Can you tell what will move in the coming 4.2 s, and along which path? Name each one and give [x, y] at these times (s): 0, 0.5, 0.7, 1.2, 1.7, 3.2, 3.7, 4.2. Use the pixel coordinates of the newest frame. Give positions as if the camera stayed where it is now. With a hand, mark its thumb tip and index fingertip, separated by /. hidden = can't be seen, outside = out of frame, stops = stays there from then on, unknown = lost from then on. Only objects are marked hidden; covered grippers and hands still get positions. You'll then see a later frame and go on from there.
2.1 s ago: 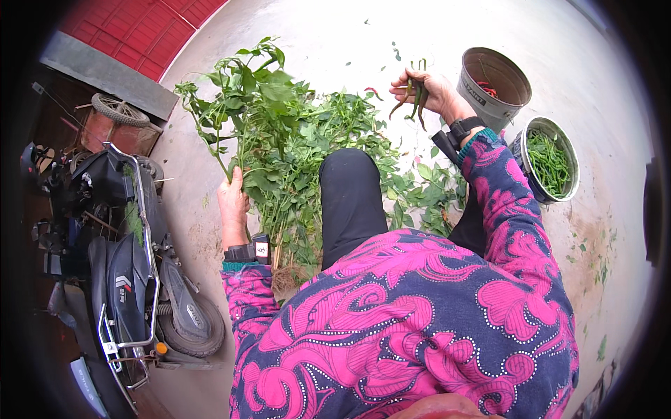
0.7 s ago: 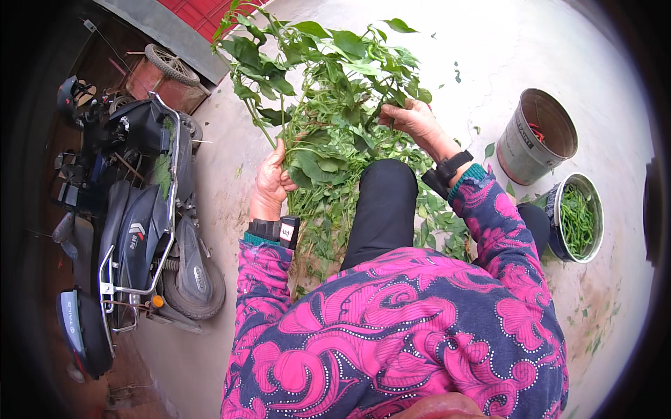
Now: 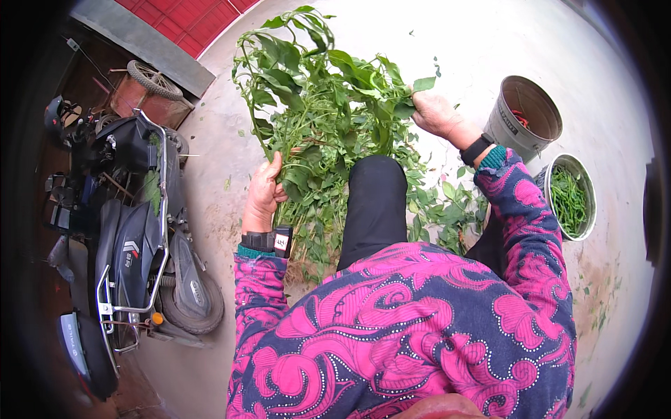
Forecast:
leafy uprooted pepper plant: [309, 105] [301, 104] [323, 109] [301, 110] [326, 109] [332, 108] [295, 104] [242, 125]
handful of green chili peppers: hidden hidden hidden [467, 99] [419, 90] [407, 65] [469, 46] [470, 122]
left hand: [274, 150]/[298, 152] [271, 150]/[295, 151] [287, 155]/[308, 160] [278, 159]/[298, 162] [298, 160]/[316, 164] [311, 159]/[313, 172] [281, 158]/[292, 171] [232, 169]/[249, 172]
right hand: [415, 105]/[416, 100] [404, 108]/[401, 100] [431, 106]/[423, 101] [460, 101]/[467, 103] [406, 89]/[406, 89] [388, 65]/[404, 63] [460, 39]/[468, 48] [458, 95]/[459, 104]

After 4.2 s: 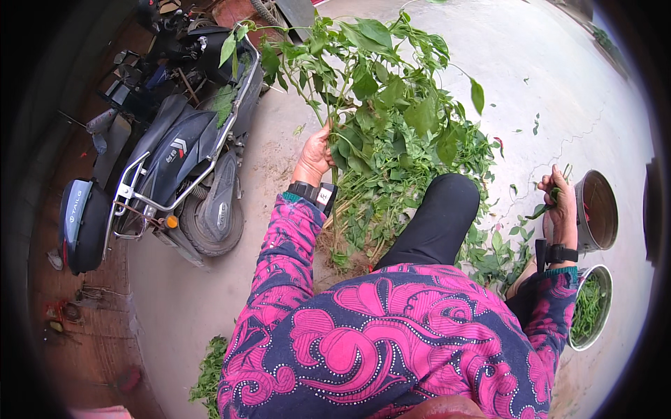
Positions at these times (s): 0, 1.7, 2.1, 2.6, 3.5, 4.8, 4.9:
leafy uprooted pepper plant: [356, 84] [199, 162] [197, 367] hidden hidden hidden hidden
red chili pepper: hidden [372, 272] [372, 272] [372, 272] [333, 260] [478, 151] [481, 150]
left hand: [326, 118]/[343, 130] [229, 182]/[227, 183] [215, 352]/[216, 354] [292, 283]/[285, 278] [336, 259]/[340, 262] [376, 252]/[367, 255] [378, 247]/[370, 251]
right hand: [554, 164]/[550, 172] [530, 210]/[529, 205] [528, 205]/[528, 204] [533, 215]/[533, 214] [542, 252]/[542, 252] [463, 160]/[461, 164] [465, 159]/[463, 162]

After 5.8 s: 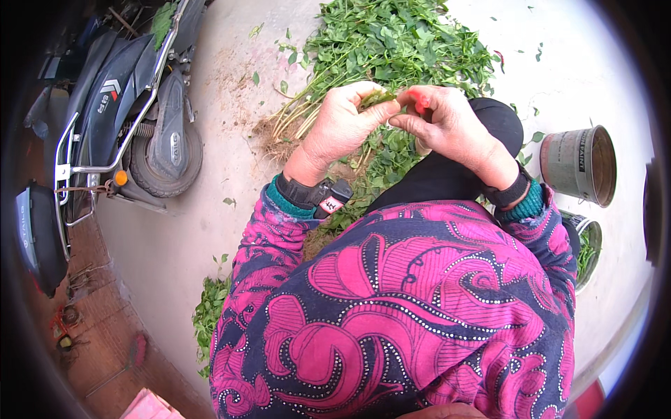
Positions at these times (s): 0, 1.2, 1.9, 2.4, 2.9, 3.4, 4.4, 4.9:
red chili pepper: [417, 101] [631, 187] hidden hidden hidden hidden hidden hidden
broad-leaved uprooted pepper plant: hidden hidden [342, 75] [349, 69] [357, 95] [375, 95] [237, 20] outside
left hand: [395, 106]/[391, 101] [330, 164]/[321, 159] [312, 109]/[304, 97] [319, 103]/[307, 103] [334, 147]/[324, 155] [360, 149]/[352, 143] [275, 114]/[276, 134] [352, 111]/[339, 132]
right hand: [402, 117]/[409, 110] [637, 201]/[636, 206] [582, 180]/[581, 177] [571, 176]/[570, 171] [554, 177]/[554, 171] [544, 182]/[543, 177] [543, 141]/[540, 134] [453, 44]/[457, 41]

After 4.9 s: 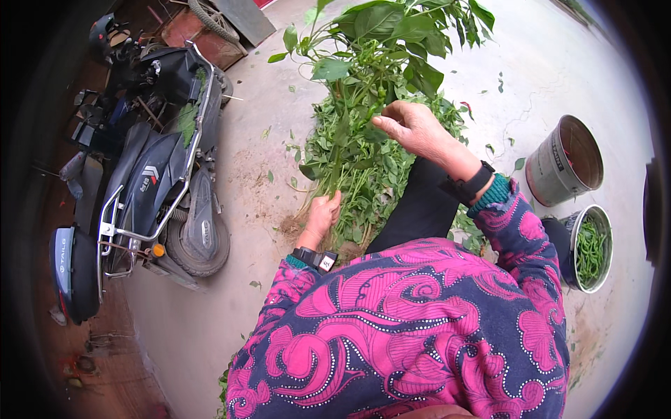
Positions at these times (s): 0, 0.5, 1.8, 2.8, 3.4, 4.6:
broad-leaved uprooted pepper plant: [367, 89] [391, 104] [348, 103] [387, 113] [355, 94] [245, 365]
handful of green chili peppers: hidden hidden [398, 121] [441, 108] [502, 101] [538, 168]
left hand: [338, 191]/[331, 209] [386, 173]/[377, 143] [324, 133]/[356, 129] [370, 138]/[392, 142] [327, 131]/[342, 145] [250, 344]/[251, 347]
right hand: [378, 121]/[387, 116] [374, 134]/[374, 128] [397, 129]/[398, 124] [433, 97]/[435, 108] [495, 88]/[486, 84] [534, 138]/[529, 138]

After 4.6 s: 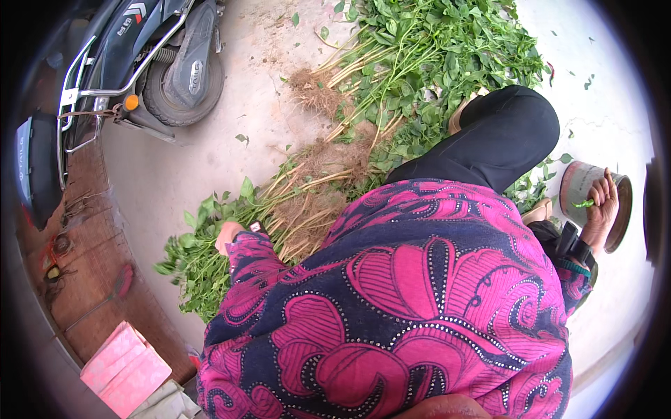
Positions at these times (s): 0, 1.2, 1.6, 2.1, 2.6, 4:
handful of green chili peppers: [593, 199] [578, 186] [578, 199] [579, 182] [574, 177] [472, 84]
thin sparse pepper plant: hidden [423, 20] [429, 7] outside [238, 9] [237, 68]
left hand: [223, 216]/[224, 220] [360, 32]/[368, 39] outside/[379, 0] [258, 16]/[279, 10] [170, 75]/[180, 67] [168, 85]/[181, 83]
right hand: [608, 176]/[605, 171] [597, 164]/[593, 156] [604, 181]/[601, 173] [602, 158]/[597, 149] [595, 150]/[588, 138] [463, 99]/[467, 97]

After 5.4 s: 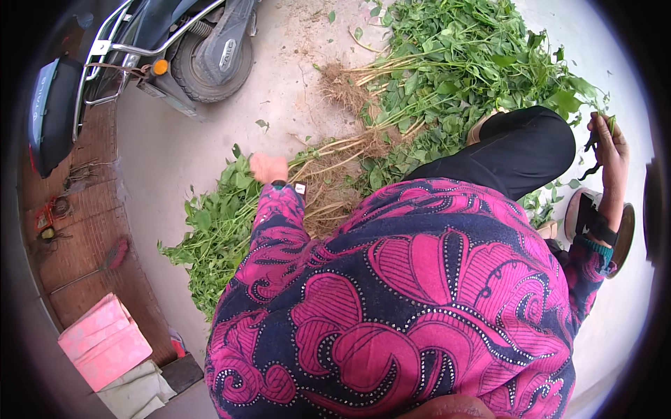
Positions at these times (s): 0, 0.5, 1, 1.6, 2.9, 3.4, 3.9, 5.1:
handful of green chili peppers: [600, 136] [614, 156] [615, 156] [603, 156] [577, 327] hidden hidden hidden
uprooted plant with green peppers: hidden hidden hidden hidden hidden hidden [425, 60] [471, 0]
left hand: [283, 164]/[275, 160] [359, 170]/[346, 146] [338, 160]/[333, 157] [309, 161]/[307, 151] [423, 23]/[419, 33] [380, 63]/[376, 68] [350, 94]/[352, 80] [375, 28]/[363, 40]
right hand: [598, 116]/[592, 117] [615, 134]/[609, 134] [621, 132]/[614, 125] [612, 141]/[605, 134] [587, 329]/[587, 322] [573, 321]/[571, 320] [615, 264]/[615, 259] [589, 190]/[587, 184]

